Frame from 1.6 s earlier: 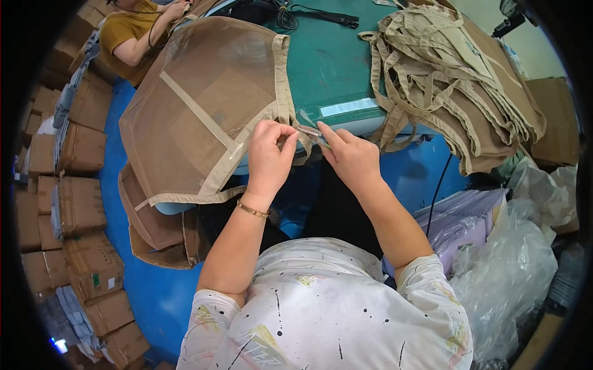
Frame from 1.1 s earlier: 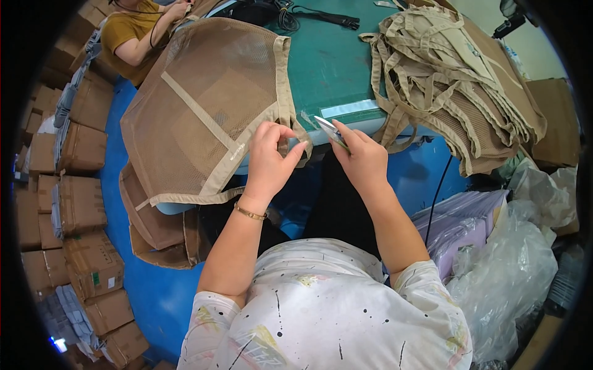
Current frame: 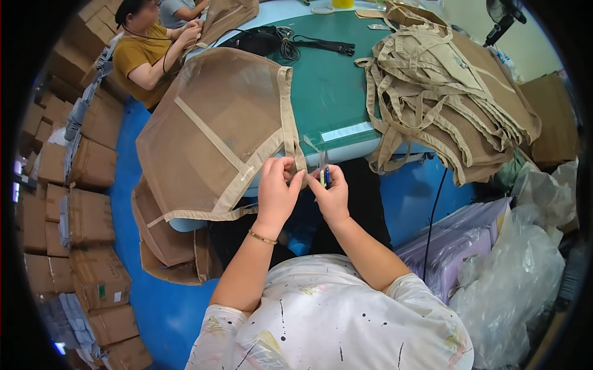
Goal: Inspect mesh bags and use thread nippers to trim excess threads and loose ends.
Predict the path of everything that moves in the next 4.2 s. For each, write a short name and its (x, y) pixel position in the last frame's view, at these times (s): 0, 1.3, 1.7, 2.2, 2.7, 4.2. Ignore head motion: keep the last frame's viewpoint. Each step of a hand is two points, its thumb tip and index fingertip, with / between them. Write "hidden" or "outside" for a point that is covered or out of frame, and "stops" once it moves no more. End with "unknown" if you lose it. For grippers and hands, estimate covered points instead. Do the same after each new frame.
thread nippers: (325, 171) (326, 175) (313, 171) (316, 167) (314, 172) (321, 173)
left hand: (300, 172)/(293, 164) (302, 180)/(294, 185) (286, 167)/(286, 172) (291, 169)/(284, 168) (289, 173)/(285, 175) (302, 180)/(290, 172)
right hand: (307, 177)/(317, 173) (311, 182)/(318, 177) (296, 178)/(306, 176) (299, 177)/(310, 170) (318, 180)/(321, 160) (306, 182)/(316, 178)

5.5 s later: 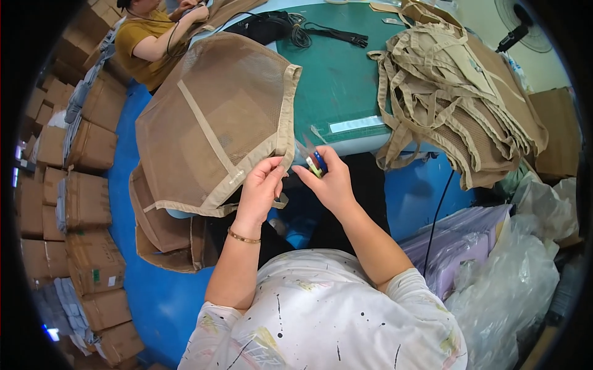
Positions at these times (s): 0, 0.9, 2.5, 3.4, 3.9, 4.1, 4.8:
thread nippers: (312, 158) (302, 176) (301, 176) (299, 171) (314, 163) (310, 146) (310, 158)
left hand: (281, 166)/(288, 161) (282, 167)/(288, 165) (278, 161)/(282, 159) (278, 160)/(283, 160) (280, 164)/(284, 164) (283, 168)/(285, 167) (279, 177)/(265, 170)
right hand: (295, 169)/(310, 158) (299, 183)/(304, 163) (295, 186)/(295, 175) (294, 180)/(294, 169) (303, 171)/(308, 162) (299, 154)/(310, 142) (301, 166)/(312, 156)

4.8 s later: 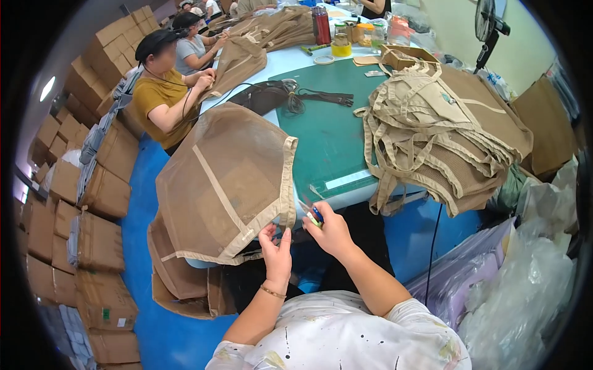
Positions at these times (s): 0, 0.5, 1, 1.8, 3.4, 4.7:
brown mesh bag with beige trim: (227, 183) (226, 189) (226, 192) (217, 194) (256, 291) (256, 288)
thread nippers: (312, 213) (304, 214) (301, 239) (292, 149) (320, 244) (321, 267)
left hand: (287, 231)/(275, 226) (266, 230)/(272, 226) (248, 235)/(253, 226) (281, 211)/(264, 193) (288, 265)/(293, 264) (296, 267)/(305, 269)
right hand: (305, 220)/(314, 211) (290, 221)/(296, 216) (291, 248)/(298, 241) (291, 167)/(298, 152) (311, 259)/(317, 250) (324, 275)/(319, 259)

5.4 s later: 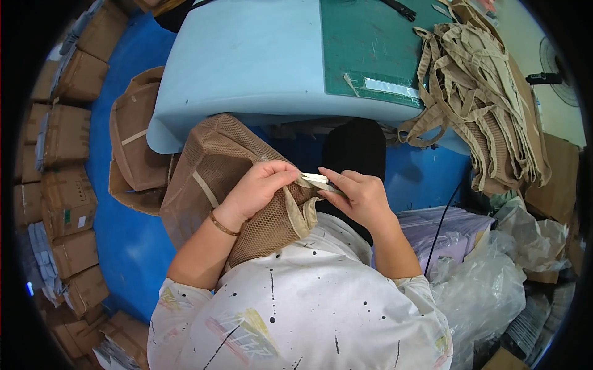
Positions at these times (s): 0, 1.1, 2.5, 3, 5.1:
thread nippers: (321, 182) (332, 169) (323, 186) (323, 187) (324, 181)
left hand: (293, 173)/(302, 179) (286, 171)/(294, 174) (298, 163)/(296, 170) (301, 164)/(295, 172) (297, 167)/(301, 168)
right hand: (323, 193)/(324, 171) (325, 179)/(322, 176) (329, 198)/(333, 173) (330, 199)/(333, 178) (327, 192)/(333, 167)

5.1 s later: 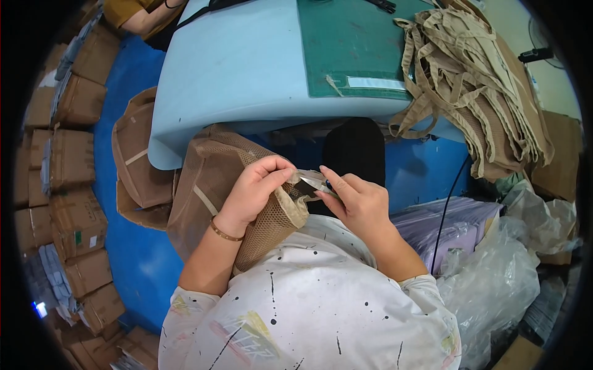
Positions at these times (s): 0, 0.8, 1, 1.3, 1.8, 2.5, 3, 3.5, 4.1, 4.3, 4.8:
brown mesh bag with beige trim: (227, 194) (227, 193) (227, 193) (227, 193) (231, 194) (236, 196) (238, 195) (237, 197) (229, 192) (224, 198) (212, 201)
thread nippers: (318, 183) (317, 180) (320, 178) (330, 175) (329, 171) (327, 193) (330, 195) (329, 197) (342, 177) (321, 180) (303, 158)
right hand: (322, 193)/(325, 169) (323, 192)/(324, 170) (324, 190)/(326, 170) (331, 189)/(336, 168) (317, 187)/(322, 169) (333, 209)/(338, 185) (335, 209)/(341, 189) (335, 211)/(340, 193) (324, 188)/(332, 187) (309, 187)/(313, 190) (287, 170)/(290, 169)

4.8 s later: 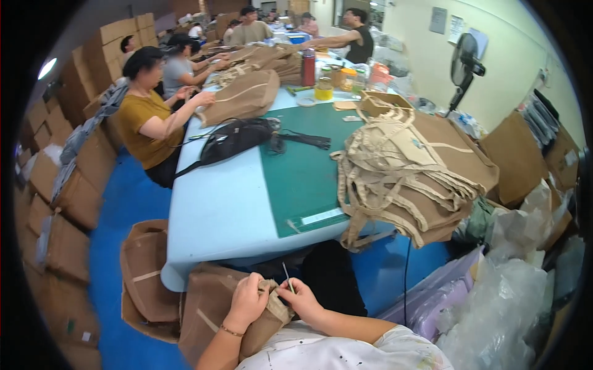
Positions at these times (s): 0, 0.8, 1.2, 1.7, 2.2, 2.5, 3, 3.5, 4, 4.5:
brown mesh bag with beige trim: (222, 313) (188, 304) (198, 279) (219, 284) (223, 288) (224, 289) (208, 286) (203, 272) (205, 271) (210, 270)
thread nippers: (288, 279) (213, 240) (232, 198) (288, 244) (285, 238) (270, 230) (263, 230) (268, 212) stops
left hand: (269, 291)/(264, 281) (142, 244)/(136, 243) (165, 220)/(169, 220) (229, 238)/(232, 241) (239, 244)/(244, 244) (242, 243)/(245, 241) (247, 241)/(249, 239) (251, 222)/(251, 224) (245, 222)/(242, 212) (254, 225)/(250, 217)
right hand: (277, 289)/(280, 289) (199, 259)/(206, 255) (220, 212)/(226, 213) (278, 246)/(280, 249) (278, 242)/(283, 235) (260, 243)/(262, 236) (257, 244)/(260, 235) (262, 221)/(264, 218) stops

